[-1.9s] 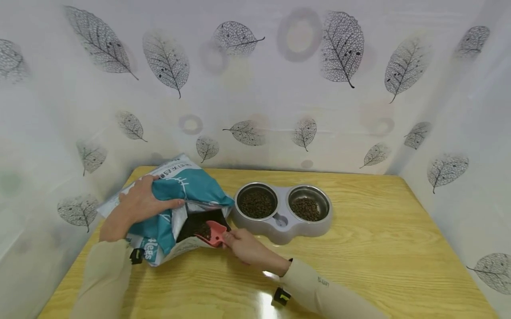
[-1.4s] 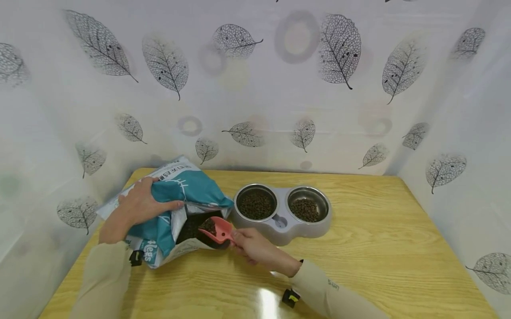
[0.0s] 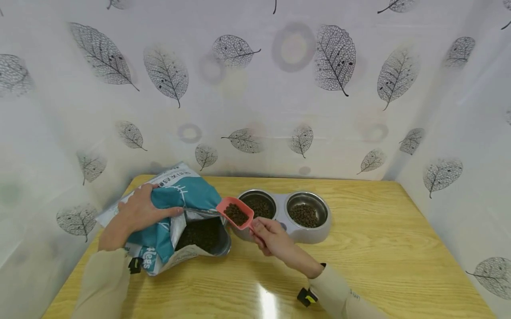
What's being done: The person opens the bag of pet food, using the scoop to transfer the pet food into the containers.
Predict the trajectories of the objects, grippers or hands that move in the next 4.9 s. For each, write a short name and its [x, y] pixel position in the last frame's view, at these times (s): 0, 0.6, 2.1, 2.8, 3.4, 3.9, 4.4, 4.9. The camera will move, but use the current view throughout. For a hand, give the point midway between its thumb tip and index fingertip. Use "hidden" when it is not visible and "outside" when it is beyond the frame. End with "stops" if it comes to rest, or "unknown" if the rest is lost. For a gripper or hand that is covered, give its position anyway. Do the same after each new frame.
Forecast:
pink plastic scoop: [239, 215] [302, 205] [321, 206] [275, 224] [226, 244] [213, 243] [206, 240] [213, 240]
right hand: [252, 230] [311, 220] [331, 222] [290, 237] [241, 251] [225, 248] [214, 246] [225, 246]

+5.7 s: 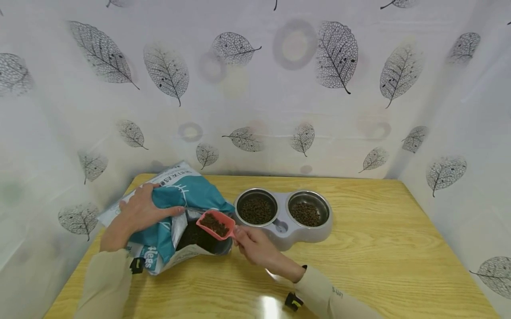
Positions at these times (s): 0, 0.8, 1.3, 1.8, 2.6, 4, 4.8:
pink plastic scoop: [219, 226] [234, 213] [266, 205] [305, 204] [325, 202] [248, 229] [215, 238]
right hand: [235, 238] [249, 226] [281, 219] [315, 216] [334, 219] [260, 239] [224, 247]

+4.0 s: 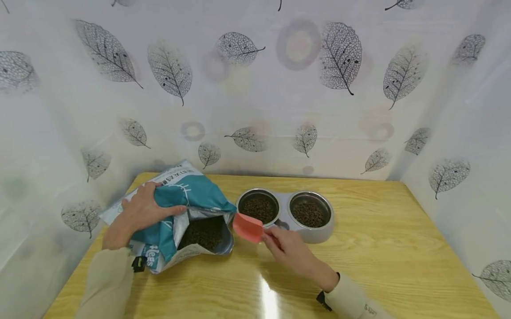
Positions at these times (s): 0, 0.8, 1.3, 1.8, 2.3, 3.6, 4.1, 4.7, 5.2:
pink plastic scoop: [250, 229] [216, 237] [211, 239] [214, 235] [218, 232] [284, 208] [318, 207] stops
right hand: [262, 239] [225, 247] [216, 248] [226, 243] [232, 242] [296, 222] [328, 215] [327, 218] [331, 220]

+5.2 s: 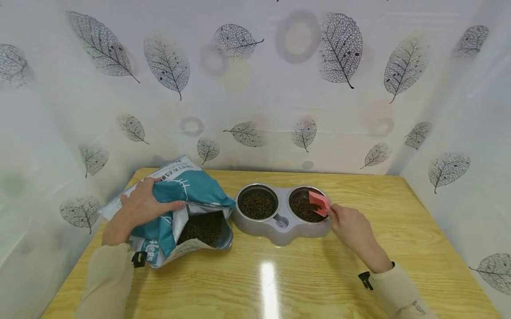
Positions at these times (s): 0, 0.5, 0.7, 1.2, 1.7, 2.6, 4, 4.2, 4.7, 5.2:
pink plastic scoop: [320, 204] [328, 199] [331, 196] [347, 198] [353, 212] [353, 221] stops
teal and white pet food bag: [171, 211] [171, 211] [171, 211] [171, 211] [171, 211] [171, 212] [171, 208] [170, 209] [167, 199] [154, 193]
right hand: [330, 215] [338, 213] [340, 211] [354, 214] [362, 232] [358, 244] [230, 210] [230, 209] [221, 160] [193, 132]

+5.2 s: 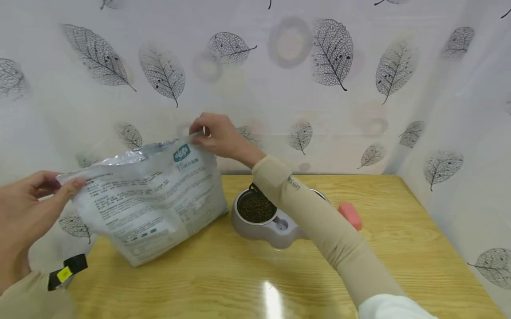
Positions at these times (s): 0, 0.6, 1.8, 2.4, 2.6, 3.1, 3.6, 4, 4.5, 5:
left hand: [71, 179] [91, 178] [93, 179] [84, 173] [104, 169] [114, 169] [126, 164] [130, 164] [136, 164] unknown
right hand: [189, 138] [187, 143] [183, 146] [173, 140] [165, 143] [169, 146] [163, 149] [160, 152] [159, 157] unknown

